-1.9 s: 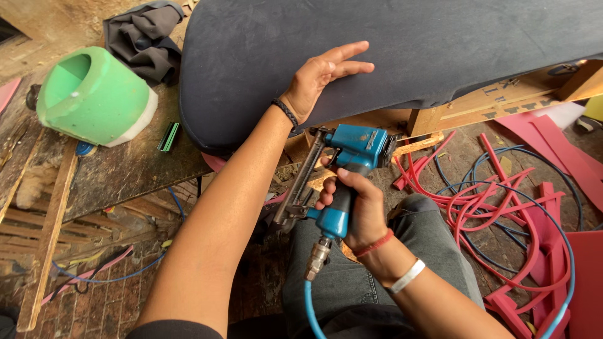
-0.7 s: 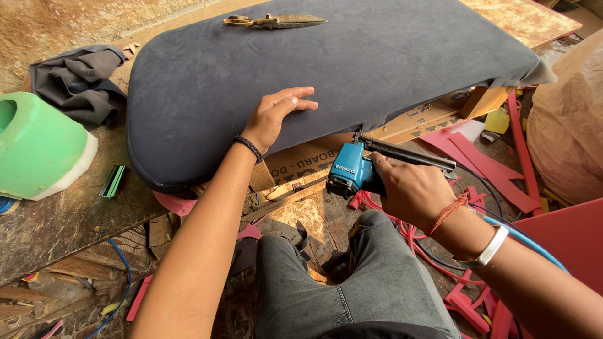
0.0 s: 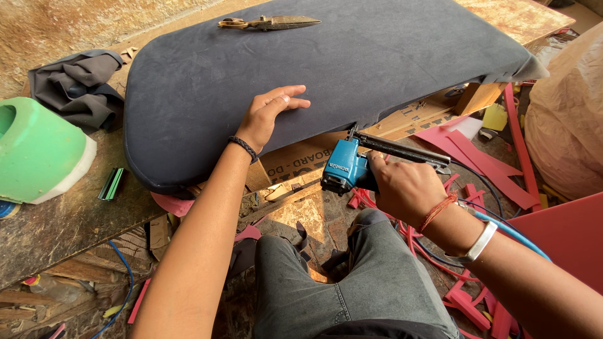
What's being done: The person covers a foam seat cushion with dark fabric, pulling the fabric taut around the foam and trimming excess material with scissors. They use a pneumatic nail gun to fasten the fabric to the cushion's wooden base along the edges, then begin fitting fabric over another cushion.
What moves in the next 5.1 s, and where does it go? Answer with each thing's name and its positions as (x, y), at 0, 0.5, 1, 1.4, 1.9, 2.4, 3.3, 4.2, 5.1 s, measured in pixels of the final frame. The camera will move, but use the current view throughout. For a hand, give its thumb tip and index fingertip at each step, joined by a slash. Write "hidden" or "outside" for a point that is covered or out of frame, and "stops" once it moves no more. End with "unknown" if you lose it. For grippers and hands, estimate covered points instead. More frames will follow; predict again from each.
blue pneumatic nail gun: (369, 167) (364, 177) (385, 73) (368, 65) (368, 65) (368, 65) (368, 65) (368, 65) (268, 91)
dark fabric-covered cushion with wooden base: (311, 80) (311, 80) (311, 80) (311, 80) (307, 66) (314, 81) (299, 102) stops
left hand: (285, 97)/(304, 89) (284, 101)/(297, 91) (290, 122)/(295, 108) (300, 126)/(295, 117) (334, 144)/(319, 121) (186, 129)/(190, 107) (274, 171)/(268, 139) (312, 189)/(329, 161) (309, 189)/(331, 176)
right hand: (385, 182)/(379, 151) (385, 198)/(370, 163) (399, 70)/(369, 57) (443, 61)/(445, 51) (458, 57)/(480, 73) (368, 198)/(379, 191) (328, 193)/(320, 189) (314, 189)/(319, 211) (279, 111)/(283, 74)

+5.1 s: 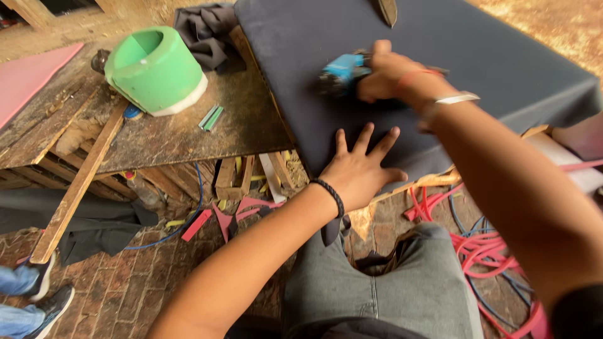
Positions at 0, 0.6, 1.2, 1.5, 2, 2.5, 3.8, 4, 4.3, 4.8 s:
blue pneumatic nail gun: (367, 73) (406, 234) (406, 227) (393, 243) (370, 245) (475, 259) (429, 236) (447, 266) (503, 255) (415, 57)
dark fabric-covered cushion with wooden base: (400, 66) (400, 66) (400, 66) (400, 66) (400, 66) (439, 98) (410, 82) (410, 75) (378, 75) (345, 90)
left hand: (376, 181)/(403, 175) (359, 176)/(395, 172) (320, 208)/(302, 206) (308, 204)/(304, 212) (311, 182)/(309, 173) (417, 185)/(414, 179) (393, 162)/(398, 167) (402, 143)/(395, 165) (344, 137)/(359, 138) (269, 138)/(256, 110)
right hand: (372, 96)/(389, 59) (395, 250)/(400, 229) (392, 244)/(399, 229) (387, 250)/(388, 225) (371, 261)/(374, 229) (467, 300)/(484, 244) (426, 275)/(434, 220) (444, 305)/(458, 242) (487, 298)/(516, 229) (414, 87)/(397, 43)

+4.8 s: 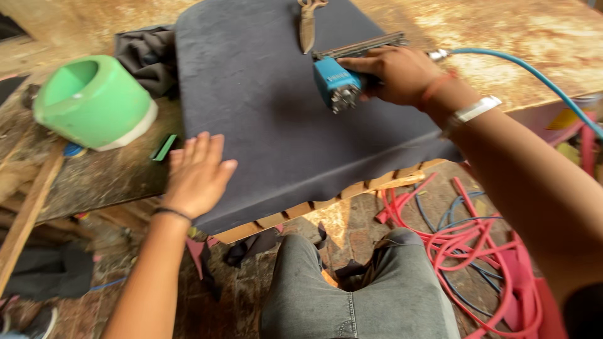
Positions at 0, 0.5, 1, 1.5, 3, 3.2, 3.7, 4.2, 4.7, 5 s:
blue pneumatic nail gun: (356, 73) (325, 81) (325, 81) (325, 81) (445, 196) (447, 197) (438, 200) (422, 203) (398, 210) (390, 214)
dark fabric-covered cushion with wooden base: (297, 108) (310, 103) stops
left hand: (227, 163)/(212, 135) (320, 166)/(324, 131) (402, 156)/(424, 122) (428, 150)/(440, 148) (421, 141)/(445, 137) (412, 149)/(442, 138) (362, 164)/(391, 139) (360, 177)/(407, 139) (360, 182)/(406, 137) (329, 171)/(343, 137)
right hand: (362, 100)/(340, 60) (475, 119)/(486, 112) (455, 150)/(444, 146) (443, 141)/(437, 143) (421, 208)/(426, 204) (418, 211)/(421, 203) (409, 215)/(414, 204) (398, 217)/(402, 212) (379, 225)/(388, 224) (377, 229)/(385, 223)

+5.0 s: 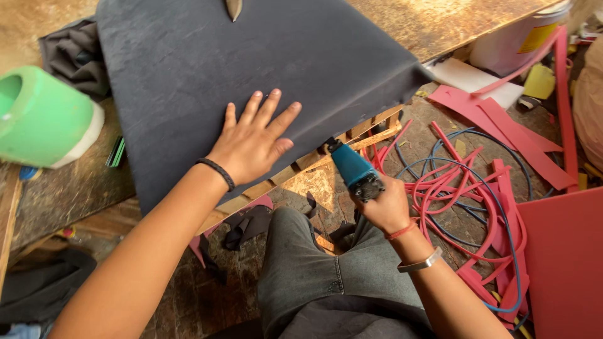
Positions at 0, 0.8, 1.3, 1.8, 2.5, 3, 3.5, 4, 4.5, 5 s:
blue pneumatic nail gun: (356, 173) (332, 195) (305, 214) (336, 203) (445, 185) (392, 191) (391, 187) (391, 173) (396, 158) (394, 162)
dark fabric-covered cushion with wooden base: (245, 80) (245, 80) (245, 80) (245, 80) (216, 94) (213, 102) stops
left hand: (291, 142)/(299, 104) (301, 142)/(309, 101) (299, 124)/(304, 99) (317, 125)/(317, 86) (369, 125)/(365, 115) (332, 130)/(334, 97) (332, 137)/(336, 98) (330, 134)/(334, 94) (308, 117)/(314, 76) (298, 113)/(306, 72)
right hand: (351, 190)/(358, 182) (340, 211)/(337, 182) (316, 230)/(307, 192) (342, 219)/(343, 186) (418, 206)/(429, 203) (390, 187)/(365, 180) (387, 184)/(364, 181) (386, 176)/(365, 176) (391, 162)/(366, 163) (389, 162)/(368, 165)

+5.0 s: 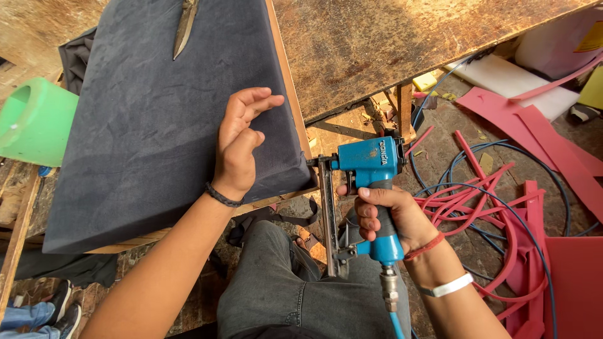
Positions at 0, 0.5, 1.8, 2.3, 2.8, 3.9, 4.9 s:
blue pneumatic nail gun: (366, 193) (365, 205) (330, 233) (332, 235) (346, 233) (298, 233) (256, 117)
left hand: (257, 137)/(268, 92) (259, 128)/(272, 93) (216, 180)/(214, 156) (224, 182)/(220, 164) (222, 183)/(220, 166) (221, 183)/(220, 169) (205, 192)/(182, 172)
right hand: (362, 192)/(344, 190) (371, 199)/(354, 197) (355, 231)/(357, 213) (355, 230)/(358, 211) (366, 228)/(368, 219) (331, 232)/(338, 225) (271, 102)/(272, 101)

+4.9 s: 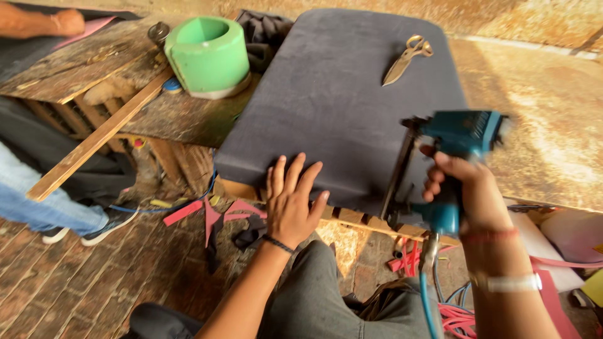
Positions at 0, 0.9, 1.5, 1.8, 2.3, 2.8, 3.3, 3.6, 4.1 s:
blue pneumatic nail gun: (445, 165) (414, 156) (433, 128) (512, 168) (595, 191) outside outside stops
dark fabric-covered cushion with wooden base: (349, 113) (349, 113) (349, 113) (349, 113) (349, 113) (349, 113) (349, 113) (349, 113) (369, 111)
large brass-handled scissors: (407, 59) (407, 59) (407, 59) (394, 73) (509, 122) (539, 168) (570, 160) stops
left hand: (324, 191)/(318, 163) (321, 179)/(324, 153) (360, 126)/(341, 105) (347, 134)/(335, 125) (430, 194)/(432, 194) (499, 224)/(487, 227) (428, 195)/(425, 193) (318, 192)/(301, 181) (248, 211)/(217, 211)
right hand: (440, 158)/(434, 157) (407, 153)/(402, 158) (401, 182)/(401, 185) (478, 207)/(478, 210) (558, 230)/(562, 207) (543, 232)/(553, 213) (476, 199)/(472, 194) (404, 173)/(397, 167) (356, 198)/(353, 161)

